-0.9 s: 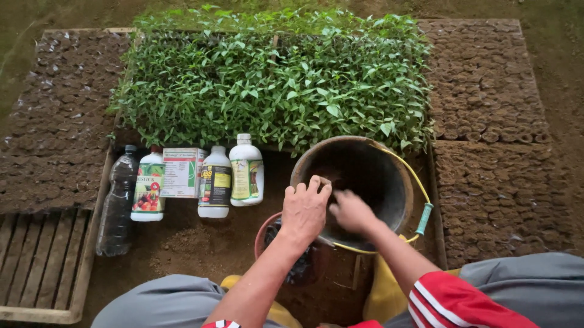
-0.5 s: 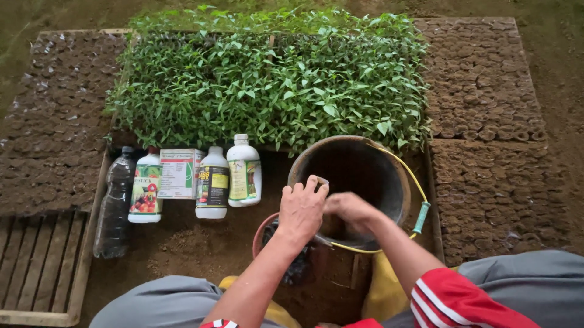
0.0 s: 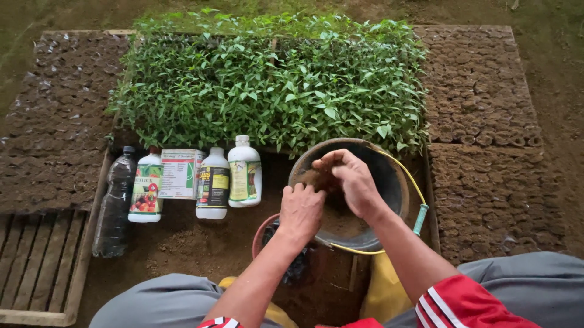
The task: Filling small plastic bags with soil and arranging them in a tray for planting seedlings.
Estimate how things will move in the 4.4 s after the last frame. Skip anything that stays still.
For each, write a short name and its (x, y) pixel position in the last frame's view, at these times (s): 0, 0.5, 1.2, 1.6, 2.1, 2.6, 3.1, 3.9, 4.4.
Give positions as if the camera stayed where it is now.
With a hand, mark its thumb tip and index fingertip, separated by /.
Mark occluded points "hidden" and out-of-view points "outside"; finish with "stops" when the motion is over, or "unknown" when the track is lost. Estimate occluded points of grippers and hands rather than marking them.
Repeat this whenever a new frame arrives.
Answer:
small plastic bag of soil: (318, 184) (325, 183) (331, 176) (328, 176) (322, 179) (322, 184) (324, 188) (325, 182) (324, 181)
left hand: (316, 203)/(321, 201) (326, 195)/(330, 189) (352, 189)/(341, 156) (341, 189)/(342, 168) (333, 191)/(336, 172) (334, 195)/(336, 178) (337, 199)/(336, 183) (344, 195)/(346, 174) (339, 195)/(340, 181)
right hand: (332, 173)/(320, 161) (324, 190)/(317, 177) (335, 183)/(331, 173) (352, 181)/(332, 168) (352, 172)/(334, 158) (319, 224)/(327, 218) (367, 137)/(360, 153) (348, 164)/(320, 165) (344, 168)/(317, 174)

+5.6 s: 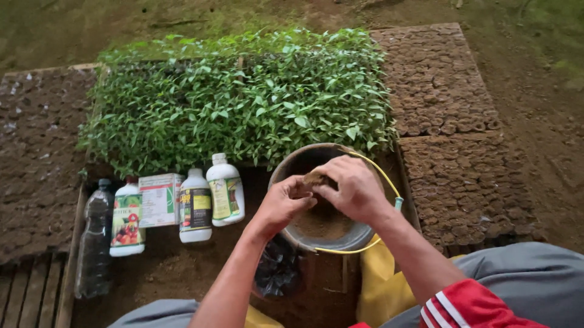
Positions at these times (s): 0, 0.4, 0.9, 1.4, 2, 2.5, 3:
small plastic bag of soil: (313, 181) (315, 186) (322, 183) (563, 129) (553, 274) (538, 271) hidden
left hand: (315, 201)/(316, 180) (319, 198)/(318, 186) (303, 194)/(292, 169) (298, 195)/(290, 174) unknown
right hand: (315, 189)/(314, 172) (315, 198)/(315, 178) (325, 186)/(327, 175) (550, 139)/(564, 120) (549, 272)/(557, 279) (536, 269)/(546, 275) (518, 223)/(524, 208)

